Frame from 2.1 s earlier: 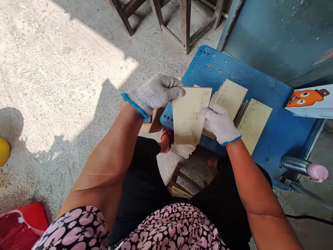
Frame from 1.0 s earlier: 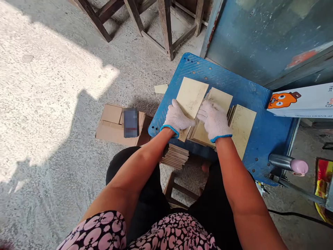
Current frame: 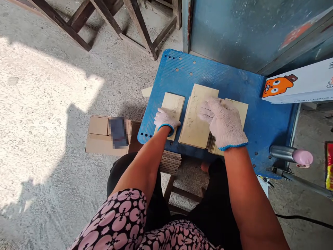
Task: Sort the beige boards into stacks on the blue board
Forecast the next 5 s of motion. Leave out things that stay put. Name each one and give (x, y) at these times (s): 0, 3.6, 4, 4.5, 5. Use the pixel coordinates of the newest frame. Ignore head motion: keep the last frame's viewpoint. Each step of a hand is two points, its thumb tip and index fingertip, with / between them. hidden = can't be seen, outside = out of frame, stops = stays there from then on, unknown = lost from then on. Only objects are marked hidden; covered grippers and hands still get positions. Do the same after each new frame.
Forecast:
beige rectangular board: (170, 116) (165, 121) (165, 121) hidden hidden
beige rectangular board: hidden (164, 183) (148, 170) (173, 119) (171, 106)
left hand: (180, 126)/(158, 109) (151, 187)/(152, 192) (132, 161)/(134, 159) (176, 133)/(159, 115) (181, 123)/(158, 99)
right hand: (208, 94)/(207, 102) (167, 177)/(167, 166) (158, 161)/(168, 163) (185, 111)/(192, 120) (189, 95)/(191, 104)

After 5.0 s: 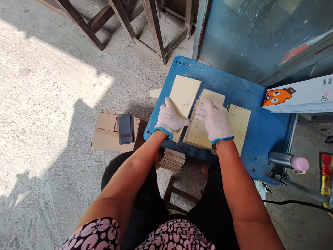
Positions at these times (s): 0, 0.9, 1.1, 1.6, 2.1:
beige rectangular board: (180, 108) (177, 116) stops
left hand: (189, 124)/(169, 101) (185, 123)/(167, 108) stops
right hand: (202, 98)/(202, 106) (217, 103)/(216, 110) (215, 104)/(215, 112) (212, 104)/(213, 111) (212, 104)/(211, 111)

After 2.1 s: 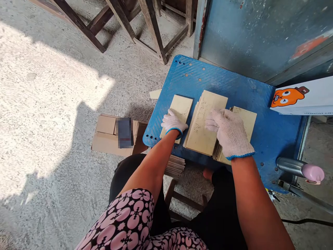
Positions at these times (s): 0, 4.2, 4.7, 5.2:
beige rectangular board: hidden (166, 188) (147, 188) (174, 127)
left hand: (187, 128)/(168, 111) (157, 184)/(153, 190) (134, 166)/(136, 164) unknown
right hand: (211, 109)/(212, 116) (182, 168)/(184, 165) unknown

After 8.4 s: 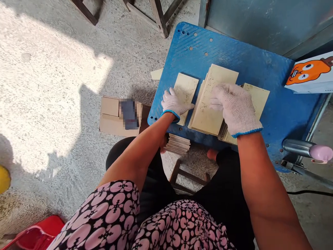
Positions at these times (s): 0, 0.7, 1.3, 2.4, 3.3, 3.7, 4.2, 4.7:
beige rectangular board: hidden hidden hidden hidden (181, 127) (193, 108) (175, 99) hidden
left hand: (192, 106)/(173, 89) (180, 111)/(179, 102) (171, 114)/(174, 104) unknown
right hand: (214, 88)/(214, 94) (181, 151)/(180, 150) (183, 161)/(183, 152) (177, 164)/(179, 161) (214, 119)/(214, 113) (230, 96)/(228, 94) (236, 83)/(232, 89) (222, 89)/(219, 96)

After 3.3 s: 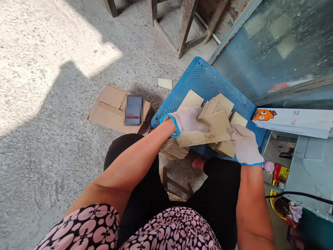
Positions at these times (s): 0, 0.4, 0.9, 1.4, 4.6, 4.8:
beige rectangular board: (205, 130) (215, 119) (193, 109) hidden (192, 109) (192, 109)
beige rectangular board: hidden hidden hidden hidden (173, 161) (179, 152)
left hand: (207, 131)/(201, 112) (209, 136)/(211, 104) (194, 123)/(180, 99) unknown
right hand: (227, 129)/(223, 125) (239, 116)/(236, 115) (241, 110)/(236, 113) (231, 111)/(227, 115) (212, 126)/(211, 130) (205, 136)/(202, 136)

